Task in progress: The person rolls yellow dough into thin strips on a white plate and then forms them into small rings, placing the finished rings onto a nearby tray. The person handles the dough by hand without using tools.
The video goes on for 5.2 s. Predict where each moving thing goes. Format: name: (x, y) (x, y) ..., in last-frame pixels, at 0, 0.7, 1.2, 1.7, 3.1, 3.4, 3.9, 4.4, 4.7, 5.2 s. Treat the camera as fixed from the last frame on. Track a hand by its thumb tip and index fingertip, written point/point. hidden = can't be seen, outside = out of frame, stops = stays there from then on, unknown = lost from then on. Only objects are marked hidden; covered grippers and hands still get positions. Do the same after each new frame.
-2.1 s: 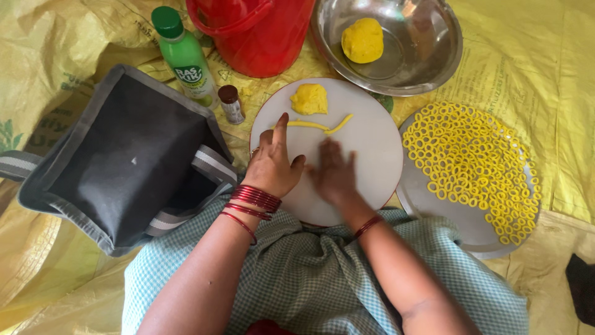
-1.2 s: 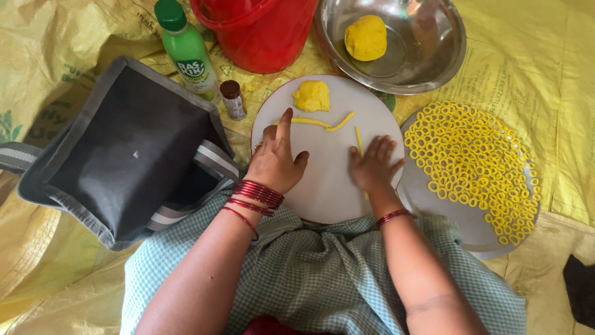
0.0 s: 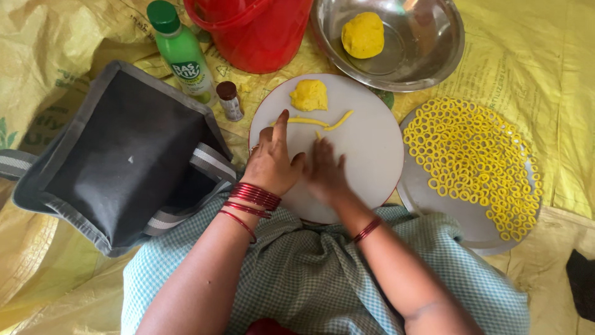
thin yellow dough strip: (318, 138) (317, 196) (332, 172) (345, 167) (309, 143) (350, 159) (300, 148) (355, 163) (355, 163) (324, 195)
right hand: (302, 163)/(318, 138) (297, 144)/(321, 117) (333, 146)/(353, 123) (357, 161)/(381, 143) (288, 188)/(300, 156) (358, 151)/(382, 129) (290, 184)/(299, 155) (372, 147)/(394, 132) (370, 129)/(393, 112) (271, 184)/(288, 149)

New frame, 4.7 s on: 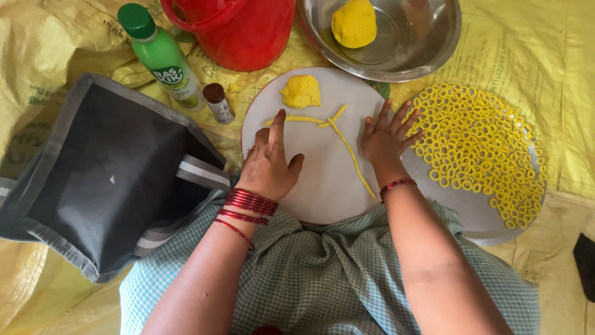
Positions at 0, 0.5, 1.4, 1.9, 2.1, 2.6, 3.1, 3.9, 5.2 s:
thin yellow dough strip: (353, 157) (323, 192) (351, 193) (334, 181) (313, 161) (353, 151) (349, 147) (352, 147) (370, 172)
left hand: (301, 159)/(278, 110) (301, 159)/(279, 111) (311, 150)/(286, 101) (307, 149)/(284, 100) (303, 152)/(278, 103) (302, 161)/(279, 110) (297, 160)/(275, 110) (299, 163)/(277, 113) (298, 167)/(277, 118)
right hand: (367, 119)/(391, 100) (270, 181)/(284, 145) (312, 159)/(324, 130) (345, 152)/(364, 122) (313, 189)/(326, 157) (378, 130)/(399, 111) (369, 142)/(389, 120) (396, 133)/(419, 118) (407, 126)/(429, 113)

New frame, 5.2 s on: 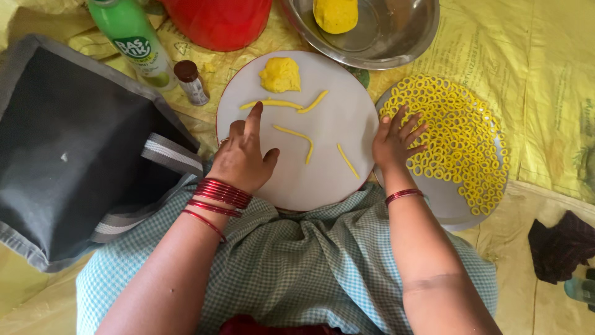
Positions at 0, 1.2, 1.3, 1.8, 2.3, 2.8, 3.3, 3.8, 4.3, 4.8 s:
thin yellow dough strip: (348, 161) hidden hidden (358, 158) (357, 159) (355, 160) (356, 160) (356, 160) (357, 169) (357, 158)
left hand: (276, 154)/(255, 103) (279, 158)/(258, 105) (280, 160)/(259, 108) (283, 158)/(262, 104) (283, 159)/(263, 105) (282, 158)/(261, 104) (283, 155)/(262, 101) (285, 157)/(262, 103) (286, 155)/(262, 100) (288, 153)/(262, 99)
right hand: (384, 118)/(405, 105) (335, 138)/(354, 116) (319, 150)/(336, 126) (377, 125)/(401, 114) (330, 150)/(348, 128) (371, 127)/(392, 112) (342, 146)/(356, 122) (375, 132)/(396, 117) (347, 122)/(364, 101) (364, 113)/(382, 94)

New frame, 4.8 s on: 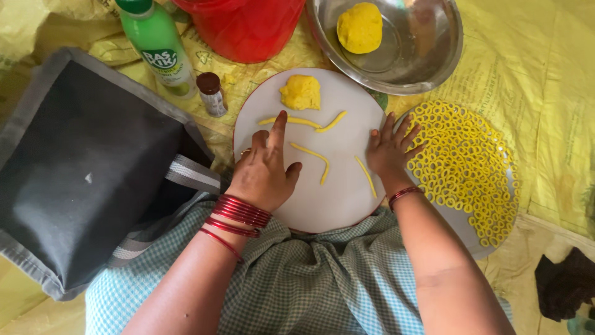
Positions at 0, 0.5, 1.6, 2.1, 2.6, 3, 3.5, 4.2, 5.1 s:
left hand: (299, 168)/(278, 112) (300, 169)/(280, 111) (295, 148)/(276, 95) (291, 192)/(290, 178) (278, 175)/(277, 142) (157, 246)/(147, 225) (183, 326)/(177, 310) (30, 321)/(13, 289) (225, 246)/(222, 248)
right hand: (374, 130)/(394, 112) (344, 162)/(357, 138) (381, 133)/(383, 122) (378, 172)/(385, 152) (365, 168)/(370, 149) (361, 160)/(365, 141) (358, 151)/(364, 133) (366, 125)/(374, 114) (349, 149)/(360, 124)

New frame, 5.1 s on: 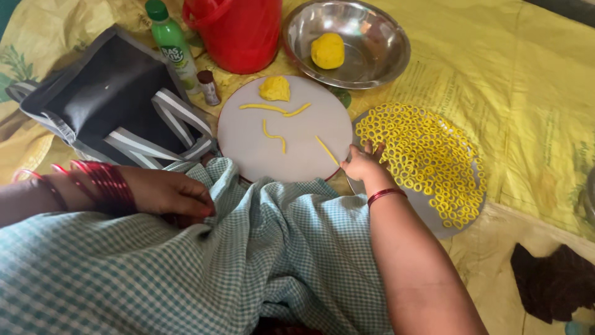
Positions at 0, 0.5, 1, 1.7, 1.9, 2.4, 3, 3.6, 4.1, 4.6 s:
left hand: (208, 212)/(208, 221) (200, 217)/(201, 223) (205, 205)/(203, 200) (155, 222)/(162, 211) (182, 255)/(170, 243) (207, 218)/(199, 212) (214, 219)/(209, 192) (167, 206)/(161, 197) (130, 204)/(120, 190) (144, 247)/(136, 243)
right hand: (340, 163)/(352, 144) (345, 163)/(360, 137) (314, 157)/(327, 133) (291, 168)/(295, 152) (286, 174)/(289, 159) (296, 172)/(299, 153) (309, 173)/(314, 157) (264, 186)/(267, 181) (264, 168)/(270, 167) (249, 213)/(242, 200)

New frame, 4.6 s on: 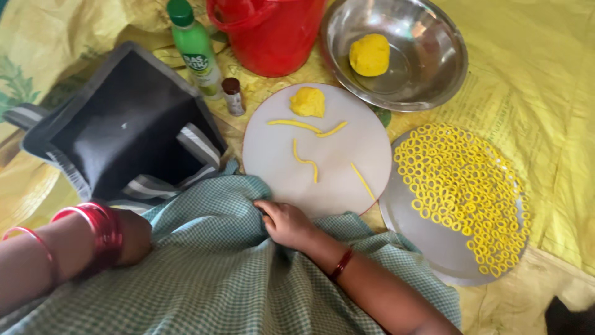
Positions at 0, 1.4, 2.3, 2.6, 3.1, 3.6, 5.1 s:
thin yellow dough strip: (363, 182) (363, 182) (363, 182) (361, 171) (356, 162) hidden (369, 148)
left hand: (157, 250)/(148, 243) (153, 220)/(148, 216) (178, 115)/(175, 111) (256, 146)/(257, 137) (291, 198)/(288, 190) (322, 172)/(318, 114) (310, 155)/(323, 152)
right hand: (265, 219)/(257, 204) (292, 189)/(287, 185) (360, 167)/(364, 158) (350, 178)/(361, 167) (344, 162)/(342, 162) (360, 120)/(348, 107) (338, 170)/(333, 152)

